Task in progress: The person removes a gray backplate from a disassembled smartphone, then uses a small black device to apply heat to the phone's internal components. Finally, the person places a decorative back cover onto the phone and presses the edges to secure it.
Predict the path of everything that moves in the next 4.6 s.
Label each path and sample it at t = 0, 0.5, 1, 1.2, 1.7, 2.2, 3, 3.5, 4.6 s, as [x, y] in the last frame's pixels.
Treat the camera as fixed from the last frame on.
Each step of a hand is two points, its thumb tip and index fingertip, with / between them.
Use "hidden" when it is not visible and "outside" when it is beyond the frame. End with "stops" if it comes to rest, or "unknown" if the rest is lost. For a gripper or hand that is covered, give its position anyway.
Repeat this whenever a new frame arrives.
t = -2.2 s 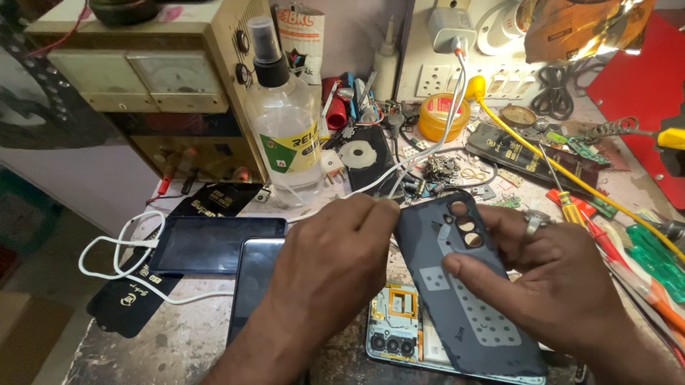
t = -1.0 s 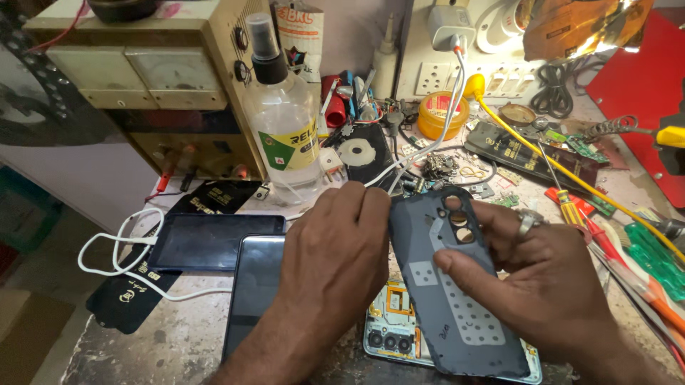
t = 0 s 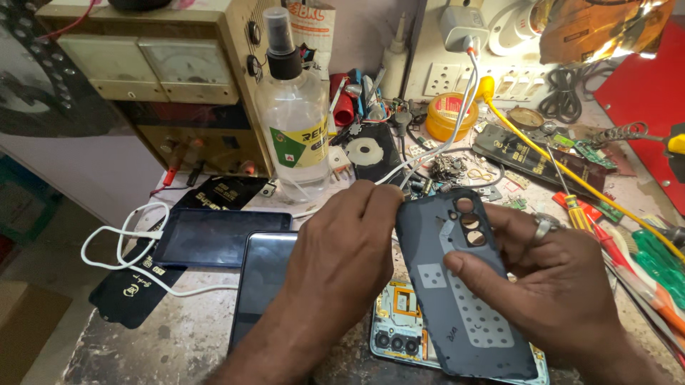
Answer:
left hand: [379, 225]/[393, 202] [404, 201]/[390, 197] [384, 225]/[392, 210] [380, 225]/[387, 209] [395, 199]/[400, 193] [385, 229]/[386, 220] [400, 203]/[401, 195] [372, 208]/[376, 194] [398, 208]/[414, 197]
right hand: [460, 267]/[460, 219] [473, 253]/[469, 206] [462, 265]/[470, 225] [458, 263]/[463, 228] [476, 255]/[478, 211] [464, 271]/[485, 270] [473, 257]/[480, 209] [460, 272]/[455, 220] [473, 256]/[475, 208]

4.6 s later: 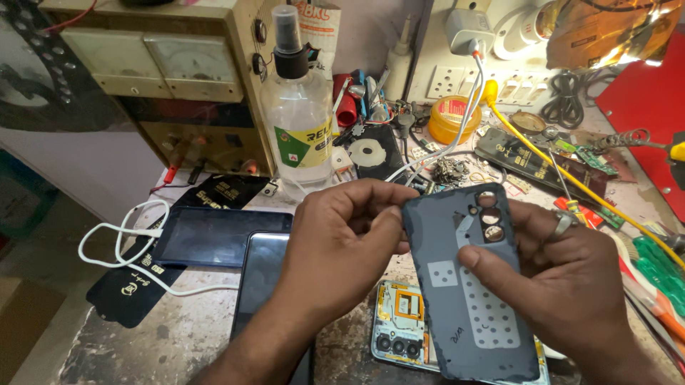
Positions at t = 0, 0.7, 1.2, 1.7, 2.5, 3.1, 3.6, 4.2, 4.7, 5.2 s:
gray phone backplate: [470, 281] [467, 284] [467, 285] [471, 286] [460, 286] [450, 291] [455, 291] [467, 282] [457, 288] [458, 310]
left hand: [399, 210]/[415, 200] [398, 213]/[413, 212] [399, 216]/[400, 206] [376, 185]/[381, 193] [386, 219]/[390, 202] [383, 223]/[384, 214] [374, 207]/[378, 192] [405, 200]/[406, 204] [395, 208]/[381, 209] [420, 232]/[414, 211]
right hand: [473, 259]/[475, 212] [469, 265]/[471, 220] [465, 267]/[475, 222] [475, 266]/[474, 217] [459, 267]/[467, 219] [449, 280]/[452, 222] [460, 276]/[461, 215] [469, 268]/[471, 213] [460, 276]/[462, 217] [451, 304]/[438, 249]

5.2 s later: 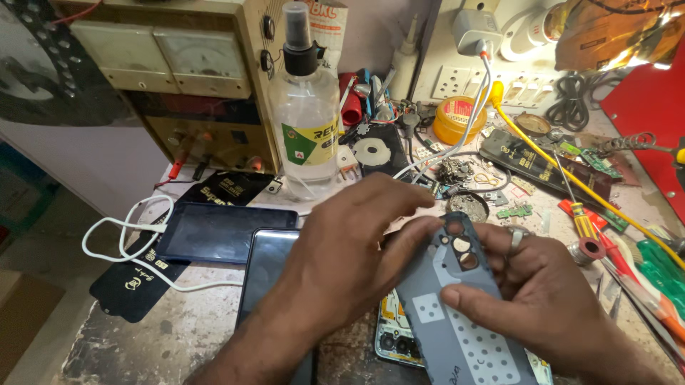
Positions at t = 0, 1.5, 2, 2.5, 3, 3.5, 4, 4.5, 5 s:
gray phone backplate: [460, 310] [468, 341] [479, 336] [481, 355] [484, 356] [479, 350] [480, 337] [479, 343] [481, 347]
left hand: [425, 232]/[419, 211] [418, 266]/[420, 251] [431, 242]/[430, 237] [428, 285]/[422, 275] [416, 259]/[422, 243] [433, 261]/[432, 251] [421, 258]/[420, 246] [416, 269]/[419, 258] [404, 276]/[418, 258]
right hand: [453, 304]/[441, 250] [450, 334]/[420, 281] [474, 324]/[517, 298] [451, 344]/[429, 287] [463, 347]/[438, 285] [468, 339]/[444, 280] [461, 329]/[436, 267] [456, 333]/[469, 301] [457, 337]/[462, 309]

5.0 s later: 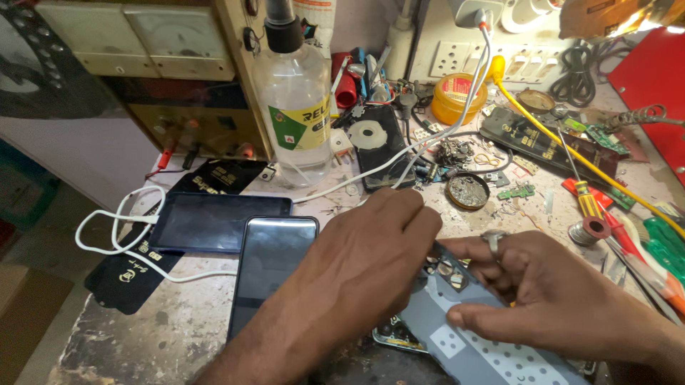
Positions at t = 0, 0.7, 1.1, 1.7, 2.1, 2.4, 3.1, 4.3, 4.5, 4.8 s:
gray phone backplate: [484, 329] [486, 270] [482, 275] [548, 195] [544, 178] [547, 176] [555, 180] [563, 180] [570, 178] [569, 180]
left hand: [405, 261]/[418, 243] [407, 177]/[413, 190] [397, 204]/[399, 195] [465, 248]/[444, 252] [443, 245]/[449, 249] [431, 240]/[432, 230] [424, 244]/[429, 224] [423, 235]/[430, 219] [432, 232]/[432, 226] [422, 238]/[430, 221]
right hand: [460, 319]/[465, 292] [489, 247]/[477, 200] [478, 252]/[470, 201] [580, 171]/[600, 134] [494, 226]/[501, 198] [485, 225]/[489, 211] [486, 216]/[492, 204] [487, 216]/[497, 206] [491, 214]/[500, 207] [489, 218]/[497, 214]

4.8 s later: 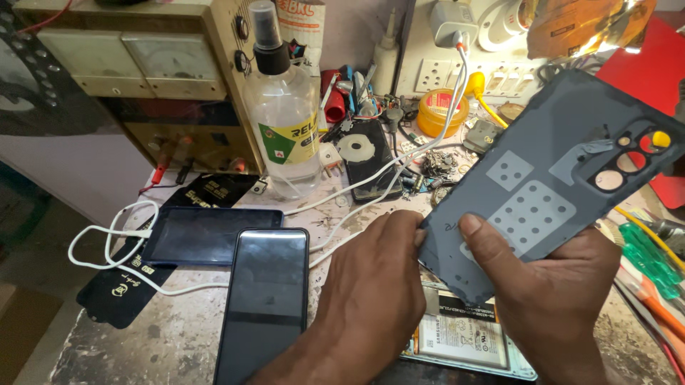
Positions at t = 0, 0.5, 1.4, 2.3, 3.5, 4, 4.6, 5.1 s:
gray phone backplate: [546, 188] [547, 184] [552, 177] [532, 185] [547, 179] [536, 189] [551, 179] [579, 175]
left hand: [410, 246]/[418, 230] [410, 244]/[420, 225] [413, 249]/[424, 217] [410, 247]/[409, 239] [410, 237]/[408, 234] [389, 213]/[377, 227] [415, 232]/[413, 226] [411, 226]/[404, 253]
right hand: [474, 226]/[481, 222] [474, 224]/[482, 221] [498, 210]/[502, 189] [490, 208]/[482, 198] [487, 220]/[489, 204] [472, 237]/[488, 196] [473, 234]/[489, 202] [506, 218]/[540, 176]

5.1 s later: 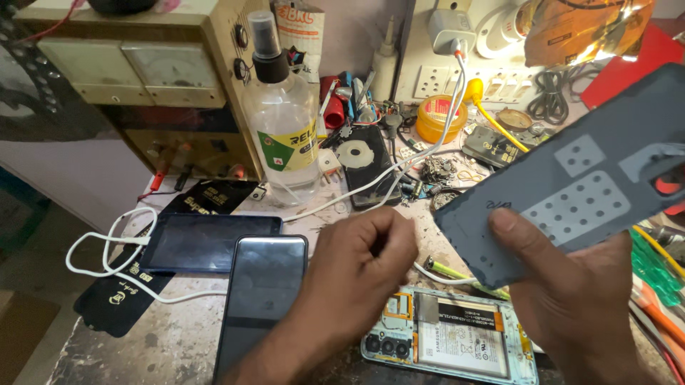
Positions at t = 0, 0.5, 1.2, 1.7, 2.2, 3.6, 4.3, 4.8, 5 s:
gray phone backplate: [578, 182] [569, 205] [569, 203] [569, 202] [570, 207] [556, 231] [554, 205] [495, 184] [459, 205]
left hand: [410, 232]/[404, 260] [419, 238]/[419, 243] [430, 235]/[427, 234] [386, 212]/[386, 223] [445, 241]/[436, 235] [420, 235]/[423, 209] [335, 189]/[341, 193] [354, 183]/[337, 201] [353, 193]/[346, 162]
right hand: [506, 224]/[539, 182] [478, 243]/[487, 229] [483, 227]/[481, 225] [502, 223]/[493, 207] [510, 226]/[484, 207] [469, 244]/[462, 227] [484, 229]/[466, 212] [520, 179]/[518, 206] [505, 184]/[511, 187]

